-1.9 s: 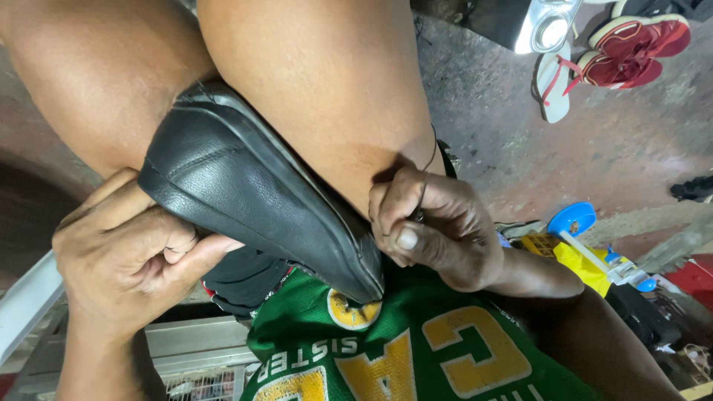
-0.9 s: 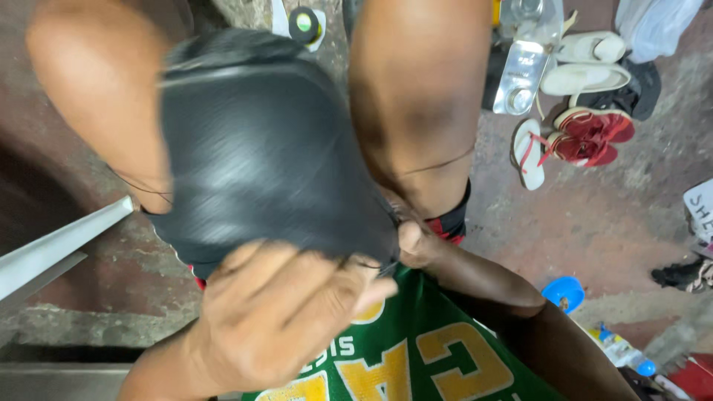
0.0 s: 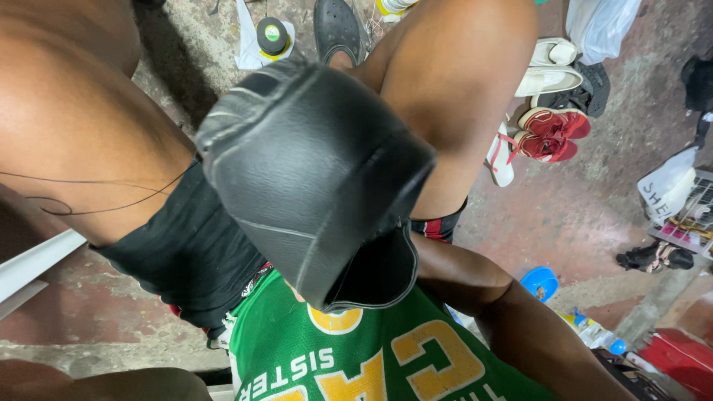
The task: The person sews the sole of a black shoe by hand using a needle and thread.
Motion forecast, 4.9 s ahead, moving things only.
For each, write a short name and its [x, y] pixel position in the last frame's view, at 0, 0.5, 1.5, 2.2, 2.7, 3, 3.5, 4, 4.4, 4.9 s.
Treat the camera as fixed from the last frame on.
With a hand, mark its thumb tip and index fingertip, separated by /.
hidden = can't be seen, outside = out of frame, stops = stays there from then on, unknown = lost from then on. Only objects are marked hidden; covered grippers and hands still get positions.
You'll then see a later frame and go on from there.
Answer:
black leather shoe: hidden hidden hidden [211, 179] [222, 179] [206, 174] [216, 176] [216, 172] [217, 169] [227, 174]
sewing awl needle: hidden hidden hidden hidden hidden [320, 226] [297, 239] [294, 230] [296, 218] [303, 219]
left hand: [494, 132]/[486, 96] [483, 126]/[470, 97] [239, 335]/[206, 321] [261, 251]/[251, 203] [263, 255]/[257, 199] [270, 250]/[265, 207] [273, 248]/[267, 208] [278, 240]/[273, 210] [280, 229]/[277, 209] [292, 239]/[282, 206]

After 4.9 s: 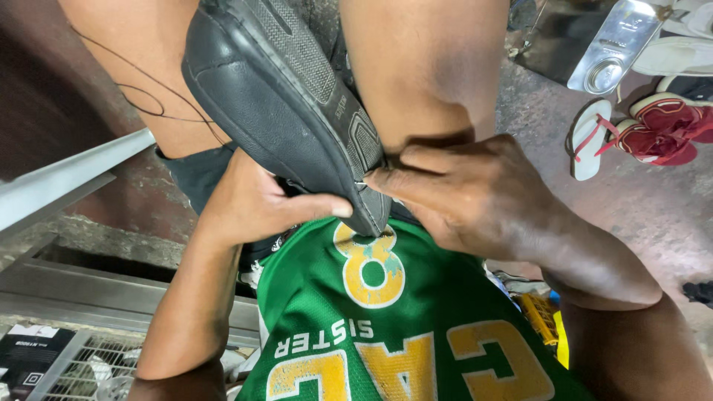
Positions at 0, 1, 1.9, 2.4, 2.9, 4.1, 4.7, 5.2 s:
black leather shoe: [287, 111] [291, 108] [306, 107] [331, 105] [364, 112] [376, 124] [340, 113] [330, 111]
sewing awl needle: [363, 184] [374, 184] [386, 183] [416, 169] [471, 163] [475, 175] [408, 180] [398, 178]
black thread: [147, 102] [147, 102] [147, 102] [204, 91] [204, 101] [183, 70] [195, 85] [201, 84]
left hand: [345, 202]/[340, 162] [354, 210]/[337, 172] [340, 210]/[331, 153] [258, 170]/[246, 161] [323, 199]/[307, 145] [230, 108]/[253, 139] [336, 166]/[352, 160] [341, 166]/[364, 155]
right hand: [393, 197]/[374, 177] [399, 198]/[379, 176] [406, 184]/[401, 177] [427, 171]/[420, 162] [451, 167]/[444, 156] [458, 178]/[451, 167] [431, 189]/[421, 182] [420, 191]/[411, 173]

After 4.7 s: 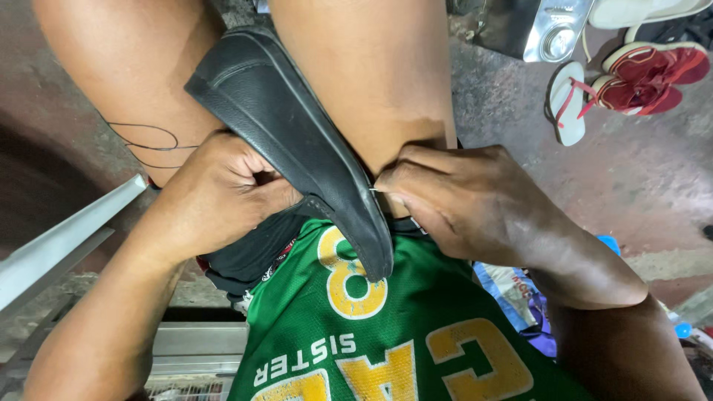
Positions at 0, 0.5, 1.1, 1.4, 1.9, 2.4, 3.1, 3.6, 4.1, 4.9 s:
black leather shoe: [295, 139] [286, 139] [288, 149] [296, 151] [277, 112] stops
sewing awl needle: [375, 189] [365, 189] [390, 188] [400, 187] [424, 179] [420, 177] [414, 173] [410, 179] [420, 178] [432, 207]
black thread: [156, 140] [162, 138] [170, 148] [169, 153] [391, 180] [406, 183] [401, 182] [372, 175] [365, 164] [346, 196]
left hand: [306, 188]/[321, 179] [312, 186]/[331, 172] [318, 191]/[332, 177] [312, 196]/[318, 177] [384, 223]/[364, 192] [385, 197]/[388, 171] [397, 195]/[397, 166] [361, 173]/[362, 163] [357, 171]/[350, 161] [311, 196]/[336, 160]
right hand: [400, 193]/[388, 189] [389, 198]/[376, 182] [383, 209]/[419, 190] [419, 187]/[462, 179] [411, 207]/[461, 183] [407, 206]/[454, 180] [407, 202]/[440, 171] [399, 203]/[423, 171] [373, 168]/[383, 159] [390, 221]/[388, 219]

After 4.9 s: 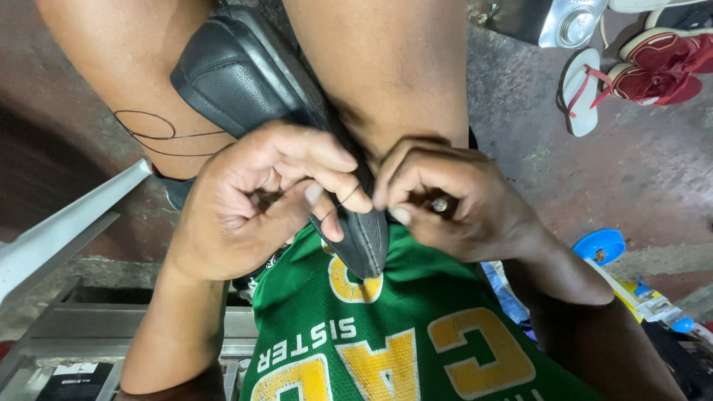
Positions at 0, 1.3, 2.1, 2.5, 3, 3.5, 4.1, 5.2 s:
black leather shoe: [267, 106] [280, 114] [269, 113] [273, 90] [284, 135] [289, 133] [288, 133] [285, 138]
sewing awl needle: [439, 204] [423, 213] [415, 200] [412, 200] [408, 201] [407, 200] [402, 201] [465, 169]
black thread: [351, 192] [343, 201] [408, 130] [433, 108] [277, 200] [269, 194] [389, 190] [402, 185]
left hand: [315, 191]/[341, 155] [379, 233]/[389, 127] [380, 230]/[390, 102] [347, 214]/[349, 177] [249, 197]/[223, 205] [228, 192]/[172, 221] [277, 172]/[274, 148] [303, 193]/[313, 178]
right hand: [395, 217]/[393, 215] [370, 213]/[379, 205] [444, 184]/[428, 161] [413, 192]/[392, 170] [358, 244]/[371, 156] [356, 231]/[360, 159] [356, 241]/[351, 157] [435, 176]/[443, 195]

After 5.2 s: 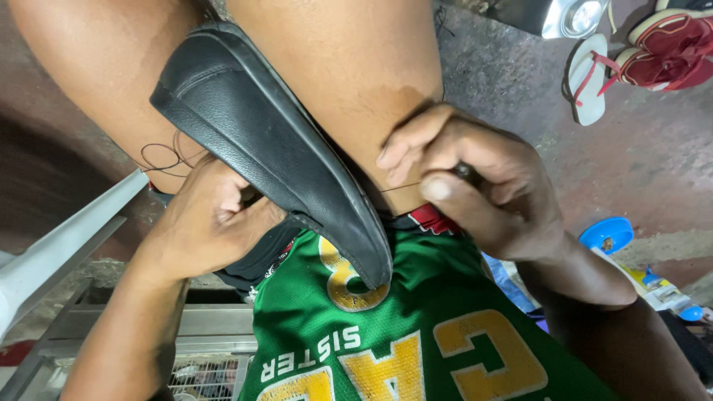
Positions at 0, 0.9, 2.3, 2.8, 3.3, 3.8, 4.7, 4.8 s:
black leather shoe: [273, 145] [263, 145] [222, 151] [241, 154] [249, 152] stops
sewing awl needle: [461, 172] [385, 147] [321, 222] [331, 212] [333, 210] [336, 208] [339, 196] [342, 195]
black thread: [399, 187] [430, 110] [147, 168] stops
left hand: [296, 200]/[306, 183] [295, 207]/[305, 186] [301, 230]/[299, 199] [314, 217]/[310, 191] [316, 220]/[312, 192] [316, 219]/[312, 187] [315, 214]/[311, 193] [310, 214]/[309, 187]
right hand: [430, 180]/[439, 199] [358, 157]/[373, 181] [370, 236]/[332, 211] [378, 222]/[343, 206] [373, 217]/[344, 206] [359, 210]/[346, 205] [367, 205]/[343, 194] [368, 202]/[347, 192]

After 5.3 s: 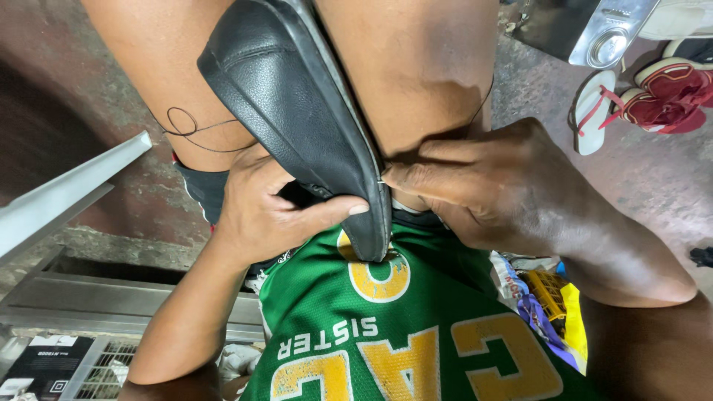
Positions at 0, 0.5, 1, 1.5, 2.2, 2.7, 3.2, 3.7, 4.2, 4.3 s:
black leather shoe: [303, 120] [305, 117] [304, 117] [321, 112] [303, 120] [301, 120] [311, 124] [310, 124] [324, 109] [338, 98]
sewing awl needle: [382, 179] [378, 177] [385, 177] [446, 160] [384, 182] [376, 184] [392, 185] [421, 181] [457, 179] [456, 175]
black thread: [187, 125] [187, 125] [217, 124] [184, 118] [172, 115] [180, 115] [183, 121] [189, 127] [427, 173] [430, 173]
left hand: [363, 207]/[351, 171] [367, 201]/[349, 168] [153, 141]/[165, 155] [282, 179]/[261, 161] [316, 178]/[326, 164] [331, 185]/[339, 169] [334, 185]/[340, 168] [329, 203]/[324, 186] [346, 184]/[280, 145] [391, 187]/[347, 141]
right hand: [411, 193]/[394, 172] [405, 185]/[403, 177] [399, 177]/[402, 179] [415, 165]/[408, 160] [410, 189]/[395, 186] [404, 193]/[388, 176] [395, 195]/[412, 187] [404, 201]/[459, 182] [440, 203]/[491, 187] [437, 204]/[487, 188]

